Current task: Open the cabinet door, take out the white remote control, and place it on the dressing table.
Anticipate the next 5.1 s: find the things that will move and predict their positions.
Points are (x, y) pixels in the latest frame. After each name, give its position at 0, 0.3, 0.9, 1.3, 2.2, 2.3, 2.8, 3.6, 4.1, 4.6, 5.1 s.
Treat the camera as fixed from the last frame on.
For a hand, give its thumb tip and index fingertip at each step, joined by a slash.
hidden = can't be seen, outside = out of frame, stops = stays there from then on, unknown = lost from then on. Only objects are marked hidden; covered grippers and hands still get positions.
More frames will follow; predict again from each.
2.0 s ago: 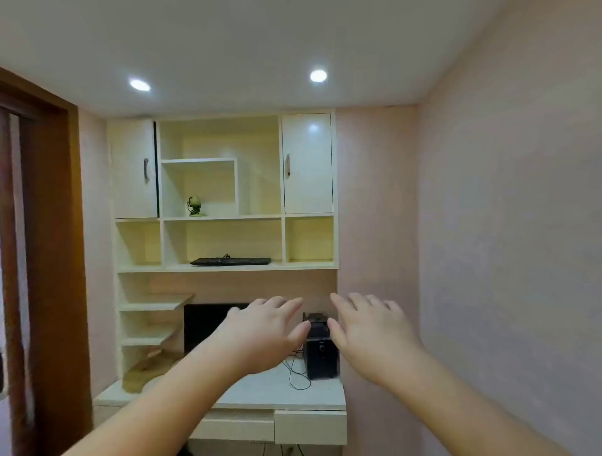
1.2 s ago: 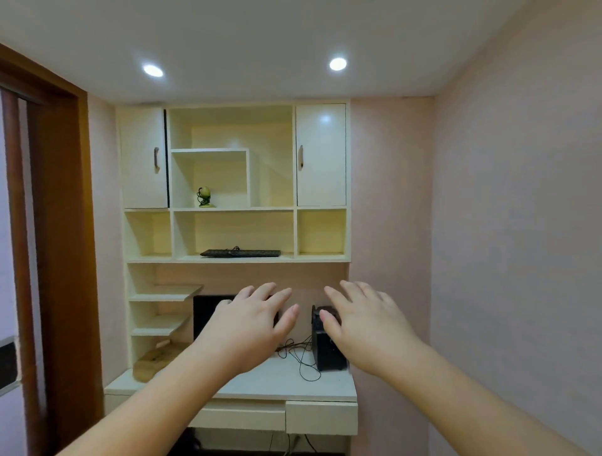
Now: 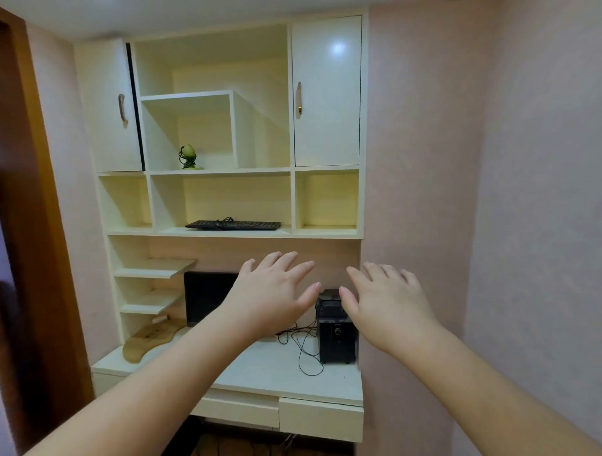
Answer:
cream cabinet door with metal handle: (326, 93) (326, 93) (326, 93) (326, 93) (326, 93) (326, 93) (326, 93) (327, 99) (325, 97) (328, 91) (343, 90)
left hand: (319, 282)/(314, 256) (286, 263)/(282, 244) (262, 240)/(263, 227) (299, 222)/(299, 211) (283, 171)/(284, 160) (283, 170)/(283, 156) (293, 157)/(286, 135) (299, 170)/(291, 142) (303, 156)/(303, 152) (310, 156)/(310, 144) (335, 160)/(336, 138)
right hand: (341, 284)/(348, 262) (301, 265)/(308, 247) (272, 244)/(280, 231) (308, 224)/(312, 214) (293, 169)/(296, 158) (290, 167)/(294, 155) (296, 128)/(298, 114) (299, 110)/(294, 106) (297, 109)/(301, 99) (299, 112)/(319, 89) (338, 129)/(341, 98)

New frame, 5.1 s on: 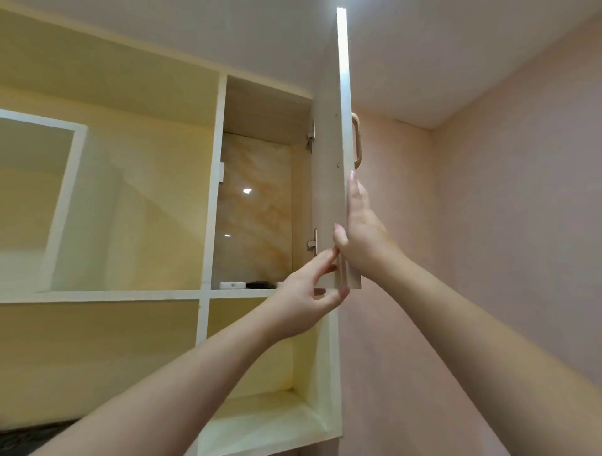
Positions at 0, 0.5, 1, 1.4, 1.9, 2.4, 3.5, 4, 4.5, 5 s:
cream cabinet door with metal handle: (334, 165) (358, 173) (363, 166) (360, 181) stops
white remote control with red face: (281, 284) (281, 284) (281, 284) (281, 284) (281, 284) (281, 284) hidden hidden (279, 278) (290, 260)
left hand: (349, 284)/(344, 237) (389, 283)/(384, 249) (353, 278)/(348, 244) (328, 288)/(318, 253) (285, 310)/(279, 274) (258, 318)/(259, 279) (272, 278)/(271, 257) (274, 281)/(269, 261) (271, 283)/(267, 273) (273, 275)/(260, 244)
right hand: (338, 222)/(353, 168) (392, 252)/(413, 207) (395, 252)/(410, 206) (365, 281)/(364, 241) (311, 304)/(312, 265) (285, 305)/(284, 271) (281, 275)/(280, 263) (288, 283)/(278, 277) (277, 277)/(289, 268) (294, 271)/(294, 244)

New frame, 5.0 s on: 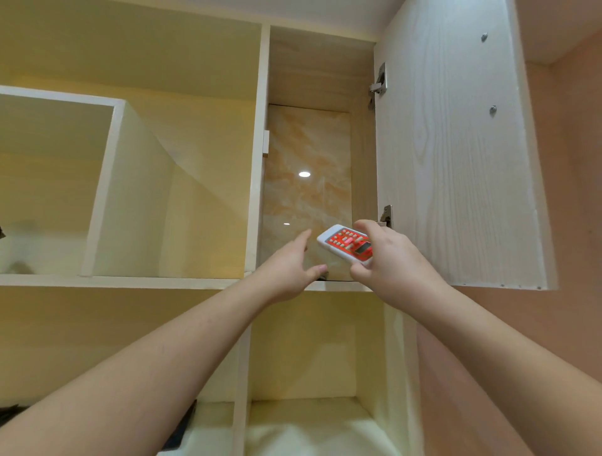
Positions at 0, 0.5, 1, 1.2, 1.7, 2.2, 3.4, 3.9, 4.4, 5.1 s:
white remote control with red face: (349, 244) (348, 293) (323, 384) (318, 441) outside outside hidden hidden hidden hidden
left hand: (327, 264)/(311, 225) (325, 302)/(322, 268) (282, 394)/(290, 352) outside/(275, 399) outside outside unknown
right hand: (354, 259)/(354, 224) (363, 320)/(360, 268) (350, 447)/(342, 361) outside/(356, 420) outside outside unknown

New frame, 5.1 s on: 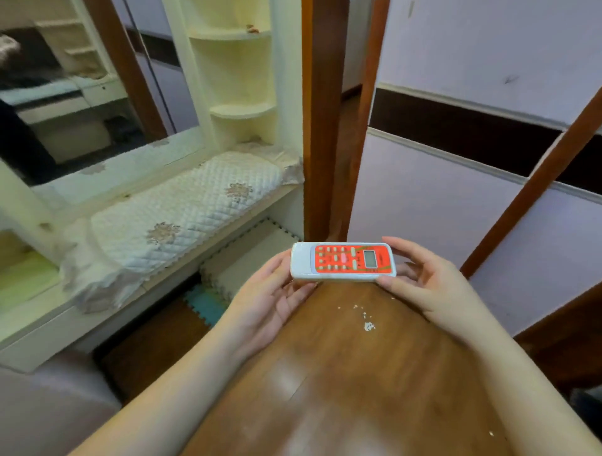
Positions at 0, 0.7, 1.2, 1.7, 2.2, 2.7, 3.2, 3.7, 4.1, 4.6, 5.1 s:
white remote control with red face: (343, 260) (96, 278) (87, 263) (128, 220) (107, 212) (113, 208) (130, 204) (119, 206) (121, 211) (118, 211) (116, 214)
left hand: (296, 257)/(308, 247) (30, 302)/(42, 283) (27, 288)/(35, 271) (83, 232)/(90, 221) (67, 222)/(74, 215) (78, 217)/(85, 215) (103, 210)/(105, 212) (93, 210)/(98, 214) (102, 218)/(105, 215) (99, 218)/(103, 218) (97, 220)/(102, 220)
right hand: (380, 281)/(380, 240) (116, 286)/(120, 246) (113, 264)/(109, 231) (151, 216)/(145, 194) (125, 206)/(122, 189) (127, 200)/(121, 184) (143, 187)/(136, 182) (131, 191)/(130, 188) (134, 195)/(135, 197) (129, 195)/(133, 198) (129, 199)/(132, 202)

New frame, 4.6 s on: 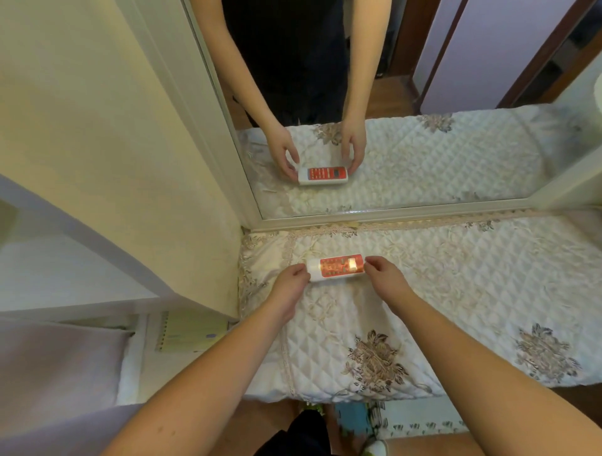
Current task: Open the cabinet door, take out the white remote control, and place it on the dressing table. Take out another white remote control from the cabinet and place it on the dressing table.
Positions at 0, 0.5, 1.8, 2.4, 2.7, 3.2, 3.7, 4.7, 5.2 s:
left hand: (310, 278)/(313, 269) (306, 279)/(310, 270) (303, 308)/(296, 281) (371, 442)/(373, 374) outside outside outside unknown
right hand: (367, 262)/(366, 258) (362, 267)/(360, 260) (360, 308)/(365, 297) (391, 440)/(407, 400) outside outside outside unknown

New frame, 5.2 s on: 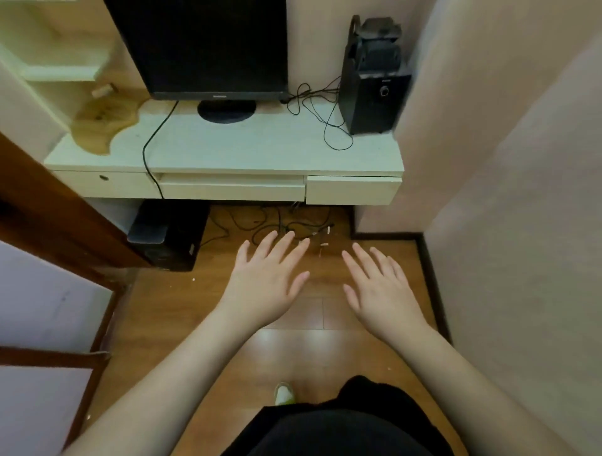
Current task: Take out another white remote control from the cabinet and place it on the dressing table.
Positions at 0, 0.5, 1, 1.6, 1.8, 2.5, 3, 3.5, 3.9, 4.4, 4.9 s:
left hand: (307, 271)/(304, 238) (350, 204)/(347, 178) (355, 118)/(353, 93) outside outside outside outside outside outside outside outside
right hand: (344, 285)/(347, 252) (383, 217)/(382, 198) (386, 134)/(384, 127) outside outside outside outside outside outside outside outside

